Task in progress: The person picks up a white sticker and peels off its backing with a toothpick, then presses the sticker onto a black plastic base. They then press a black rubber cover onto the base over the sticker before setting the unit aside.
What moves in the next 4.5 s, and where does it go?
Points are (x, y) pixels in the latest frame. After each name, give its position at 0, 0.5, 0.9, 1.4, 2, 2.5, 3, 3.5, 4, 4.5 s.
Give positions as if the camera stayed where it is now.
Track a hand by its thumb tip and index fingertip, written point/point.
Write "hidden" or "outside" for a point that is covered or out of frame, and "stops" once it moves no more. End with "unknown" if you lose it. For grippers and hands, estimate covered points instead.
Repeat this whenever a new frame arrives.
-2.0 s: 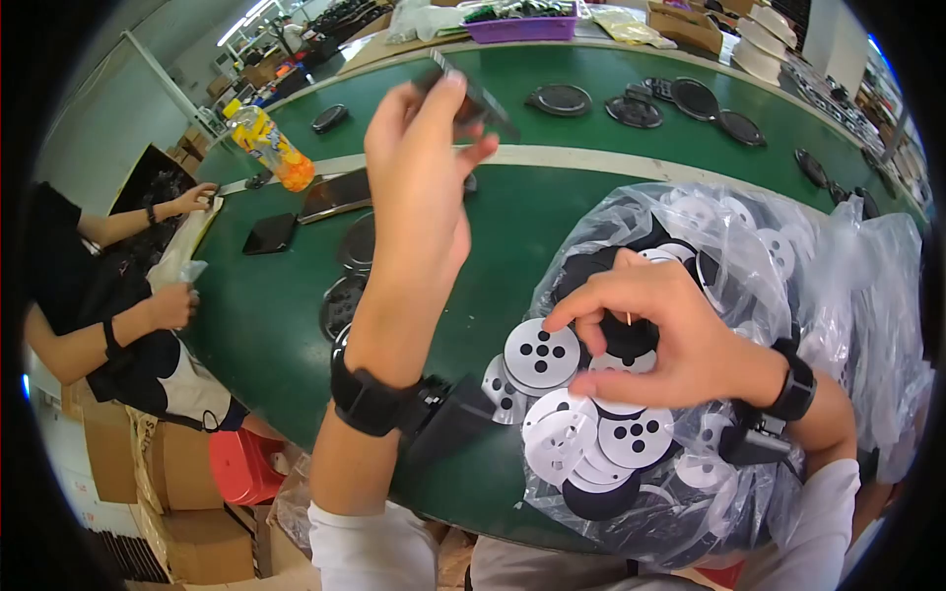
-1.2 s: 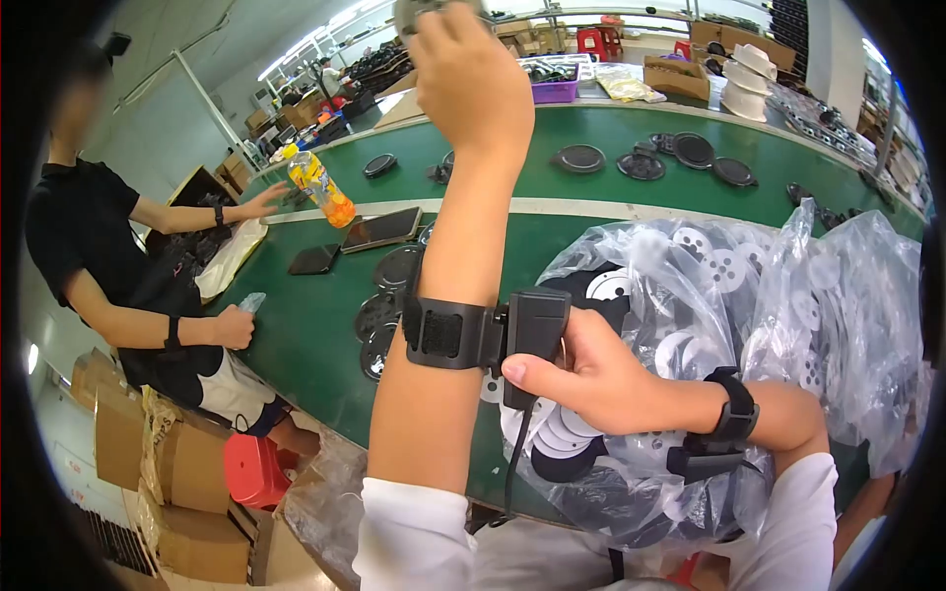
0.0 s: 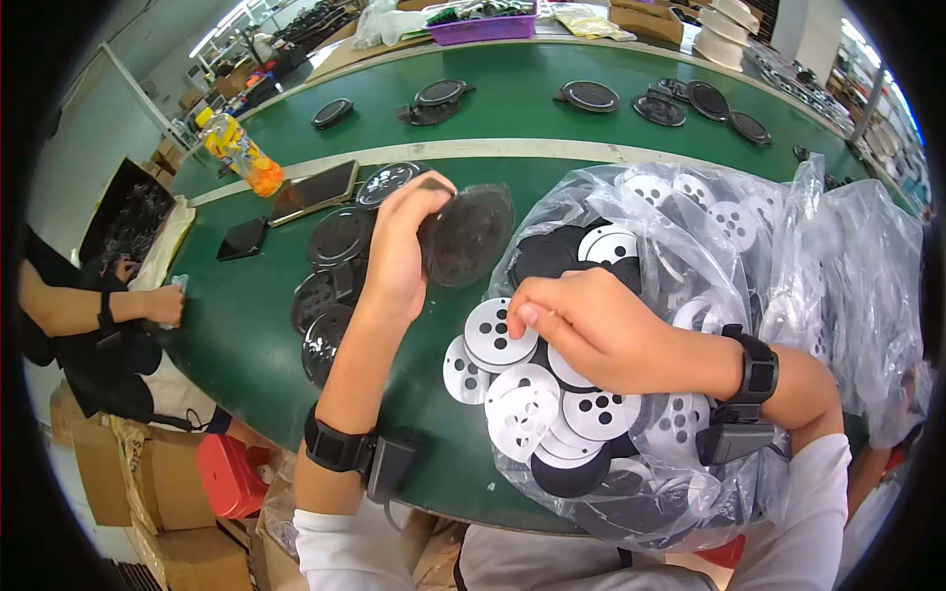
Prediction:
translucent black plastic base: (467, 235) (476, 241) (474, 250) (443, 225) (450, 236) (453, 250) (472, 213) (503, 220) (502, 220) (496, 214)
round black adhesive pad: (500, 331) (500, 331) (500, 331) (494, 326) (526, 223) (479, 207) (515, 253) (491, 271) (491, 277) (495, 278)
white perforated backing paper: (500, 331) (500, 331) (500, 331) (494, 326) (487, 268) (479, 206) (515, 252) (491, 270) (495, 276) (505, 277)
wooden toothpick: hidden (547, 325) (567, 304) (595, 275) (632, 235) (599, 228) (567, 221) (537, 251) (534, 264) (541, 273)
left hand: (441, 187)/(450, 199) (463, 211)/(472, 223) (403, 201)/(433, 198) (431, 188)/(429, 164) (433, 187)/(449, 234) (460, 199)/(450, 198) (496, 239)/(483, 235) (514, 240)/(502, 247) (503, 243)/(498, 253) (506, 248)/(500, 254)
right hand: (533, 323)/(529, 329) (534, 331)/(530, 325) (556, 243)/(553, 229) (543, 358)/(510, 317) (570, 230)/(564, 225) (574, 238)/(561, 215) (572, 229)/(559, 225) (558, 258)/(554, 267) (550, 274)/(556, 282) (556, 283)/(559, 275)

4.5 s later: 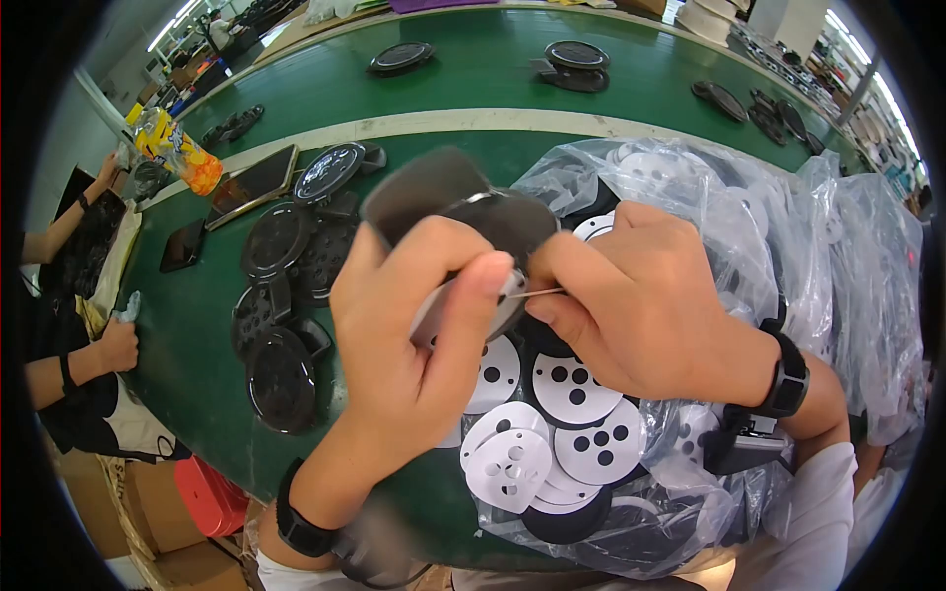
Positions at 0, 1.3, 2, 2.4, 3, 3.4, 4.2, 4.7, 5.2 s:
translucent black plastic base: (473, 219) (513, 283) (434, 200) (392, 227) (479, 253) (432, 202) (463, 229) (496, 225) (497, 223)
round black adhesive pad: (473, 307) (507, 253) (443, 239) (389, 184) (557, 348) (545, 285) (559, 233) (561, 213) (547, 223)
white perforated backing paper: (488, 307) (495, 298) (479, 312) (480, 373) stops
wooden toothpick: (535, 293) (549, 313) (554, 336) (575, 309) (618, 249) (629, 238) (649, 219) (668, 223) (663, 229)
left hand: (490, 270)/(480, 278) (466, 271)/(488, 232) (405, 217)/(402, 231) (324, 173)/(347, 163) (516, 329)/(498, 210) (460, 285)/(429, 143) (469, 262)/(432, 222) (494, 283)/(485, 174) (486, 265)/(487, 223)
right hand: (554, 305)/(560, 297) (572, 307)/(568, 274) (548, 327)/(543, 304) (553, 297)/(547, 302) (604, 461)/(508, 280) (570, 368)/(531, 244) (585, 230)/(531, 184) (582, 230)/(551, 170) (566, 248)/(543, 174)

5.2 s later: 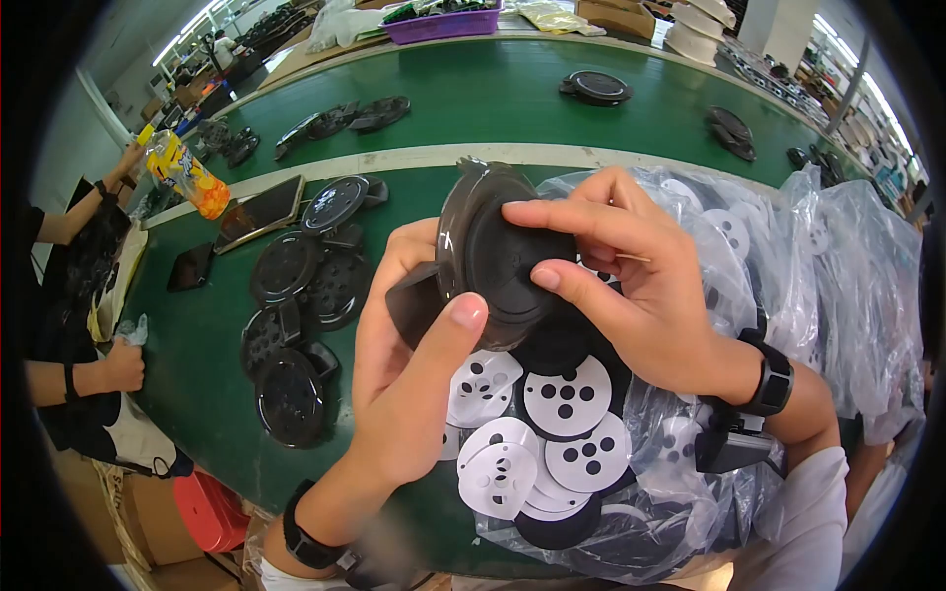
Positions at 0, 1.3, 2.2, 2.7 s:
round black adhesive pad: (525, 259) (541, 234) (512, 241) (511, 257)
left hand: (476, 294)/(477, 258) (468, 282)/(471, 251) (458, 273)/(461, 221) (446, 269)/(454, 217)
right hand: (547, 277)/(525, 213) (585, 228)/(536, 207) (577, 256)/(517, 219) (532, 319)/(515, 216)

